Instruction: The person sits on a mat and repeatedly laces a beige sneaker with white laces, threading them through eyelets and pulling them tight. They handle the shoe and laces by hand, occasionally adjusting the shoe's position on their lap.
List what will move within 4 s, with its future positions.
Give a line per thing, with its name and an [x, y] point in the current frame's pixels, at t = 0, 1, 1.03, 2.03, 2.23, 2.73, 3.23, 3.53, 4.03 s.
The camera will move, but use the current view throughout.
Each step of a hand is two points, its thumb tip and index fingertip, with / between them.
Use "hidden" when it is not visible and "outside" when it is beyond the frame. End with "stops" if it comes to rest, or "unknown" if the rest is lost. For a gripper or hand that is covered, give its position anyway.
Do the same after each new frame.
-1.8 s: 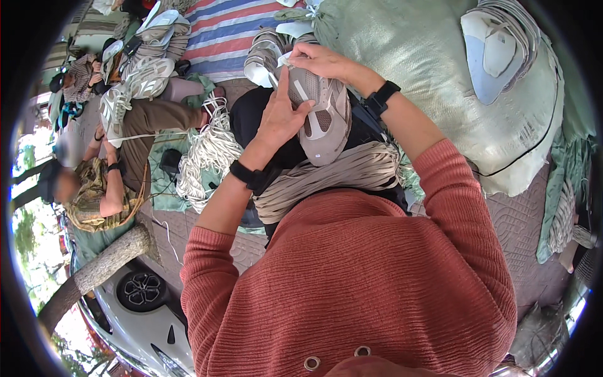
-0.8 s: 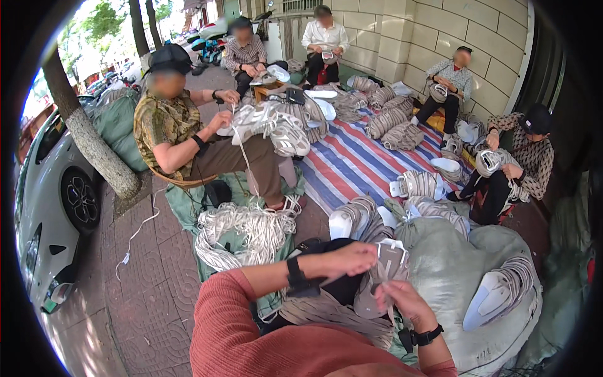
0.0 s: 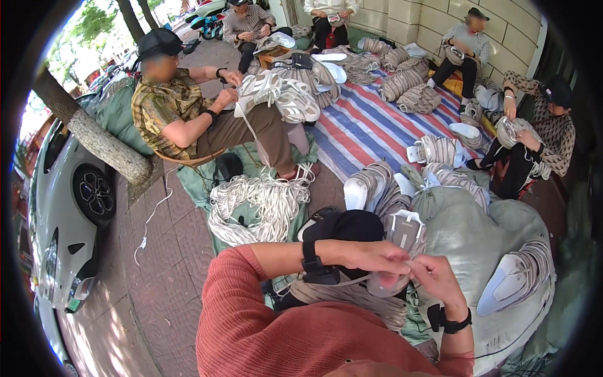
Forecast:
beige sneaker upper: [398, 247] [399, 255] [399, 255] [405, 256] [402, 260] [403, 256] stops
flat beige shoelace: [400, 265] [390, 244] [392, 246] [405, 254] [403, 258] [402, 258] stops
left hand: [404, 269]/[405, 270] [349, 201]/[347, 205] [371, 211]/[368, 213] [402, 245]/[409, 215] [396, 244]/[408, 215] [395, 250]/[393, 238] stops
right hand: [417, 270]/[417, 277] [521, 275]/[525, 270] [508, 265]/[510, 257] [416, 251]/[414, 249] [414, 253]/[413, 252] [412, 260]/[413, 259] [410, 261]/[412, 259] stops

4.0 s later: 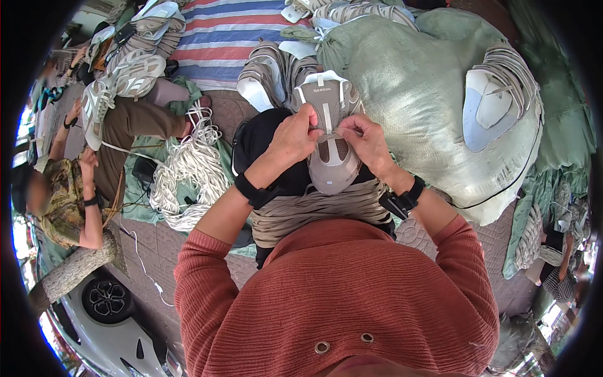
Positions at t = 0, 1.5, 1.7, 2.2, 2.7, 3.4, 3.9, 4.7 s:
flat beige shoelace: [330, 137] [338, 134] [336, 136] [344, 131] [346, 126] [326, 125] [354, 145] [324, 141]
left hand: [317, 131]/[309, 122] [325, 135]/[322, 126] [324, 137]/[324, 126] [324, 130]/[322, 117] [329, 133]/[334, 122] [95, 254]/[99, 257] [121, 165]/[130, 166] [253, 46]/[270, 60]
right hand: [342, 132]/[342, 130] [349, 129]/[347, 126] [341, 133]/[342, 129] [352, 123]/[348, 120] [352, 125]/[350, 122] [395, 156]/[398, 157] [530, 156]/[532, 155] [378, 53]/[367, 60]

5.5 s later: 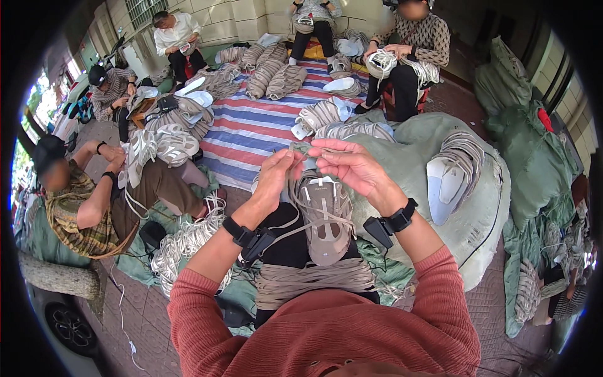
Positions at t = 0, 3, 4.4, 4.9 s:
flat beige shoelace: [318, 215] [351, 144] [303, 171] [308, 169]
left hand: [291, 151]/[301, 156] [318, 153]/[315, 109] [259, 29]/[265, 34] unknown
right hand: [329, 149]/[317, 146] outside [322, 205]/[318, 203] [335, 214]/[331, 215]

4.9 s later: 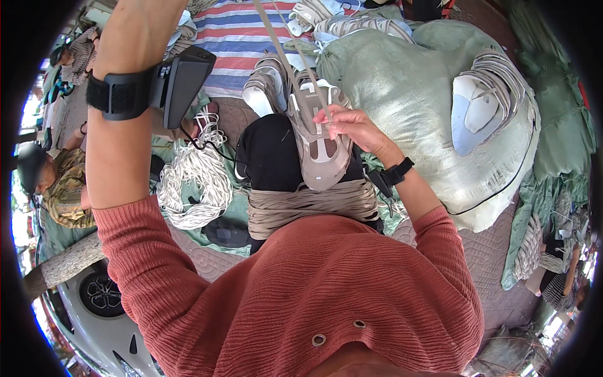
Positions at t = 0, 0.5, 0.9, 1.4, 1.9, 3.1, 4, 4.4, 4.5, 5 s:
flat beige shoelace: [292, 75] [266, 51] [236, 27] [302, 130] [327, 131] [321, 135] [314, 134] [314, 135] [315, 135] [318, 130]
right hand: [331, 129]/[326, 130] [316, 137]/[306, 133] [312, 132]/[305, 132] [362, 112]/[350, 111] [382, 109]/[369, 108] [531, 207]/[529, 200] [320, 110]/[315, 111] [314, 123]/[312, 123] stops

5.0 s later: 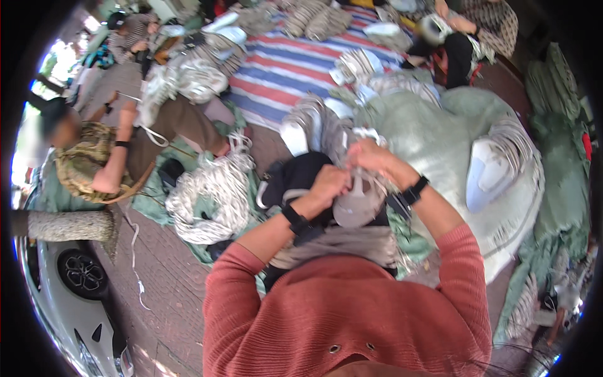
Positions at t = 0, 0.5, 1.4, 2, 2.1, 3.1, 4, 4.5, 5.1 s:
flat beige shoelace: [353, 173] [350, 175] [346, 176] [360, 178] [359, 178] [358, 173] [366, 181] [363, 174] [352, 176]
left hand: [347, 179]/[346, 185] [344, 177]/[342, 184] [339, 180]/[335, 170] [337, 173]/[338, 155] [336, 173]/[337, 157] [331, 171]/[332, 168] [364, 168]/[357, 171] [155, 170]/[161, 176] [260, 163]/[256, 164]
right hand: [348, 164]/[349, 164] [346, 167]/[346, 166] [349, 172]/[345, 170] [446, 113]/[448, 106] [441, 113]/[443, 105] [439, 94]/[436, 97] [384, 185]/[379, 195] [509, 241]/[509, 240] [491, 250]/[491, 245]

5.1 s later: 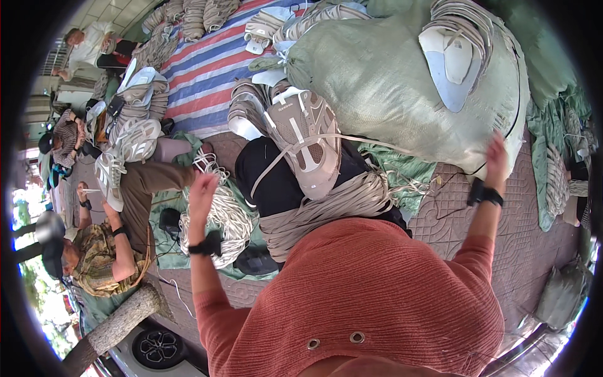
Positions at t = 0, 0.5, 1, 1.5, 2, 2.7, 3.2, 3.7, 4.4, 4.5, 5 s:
beige sneaker upper: [306, 142] [310, 144] [313, 145] [309, 153] [313, 147] [312, 143] [308, 142] [313, 143] [313, 141] [316, 141] [322, 153]
flat beige shoelace: [309, 139] [311, 137] [315, 141] [303, 142] [307, 134] [289, 145] [291, 146] [315, 142] [304, 138] [314, 136] [313, 139]
left hand: [222, 175]/[221, 177] [307, 137]/[302, 130] [307, 142]/[308, 135] [303, 140]/[302, 134] [301, 138]/[306, 133] [197, 96]/[195, 98] [156, 158]/[147, 148] [301, 140]/[302, 130] [285, 126]/[282, 120] [308, 143]/[303, 136] [307, 141]/[306, 123]
right hand: [502, 147]/[500, 141] [324, 138]/[327, 142] [329, 143]/[330, 144] [316, 144]/[319, 144] [313, 140]/[305, 124] [320, 144]/[313, 133] [323, 133]/[318, 129] [324, 133]/[318, 129] [324, 131]/[313, 127] [324, 131]/[311, 125] [321, 135]/[301, 123]

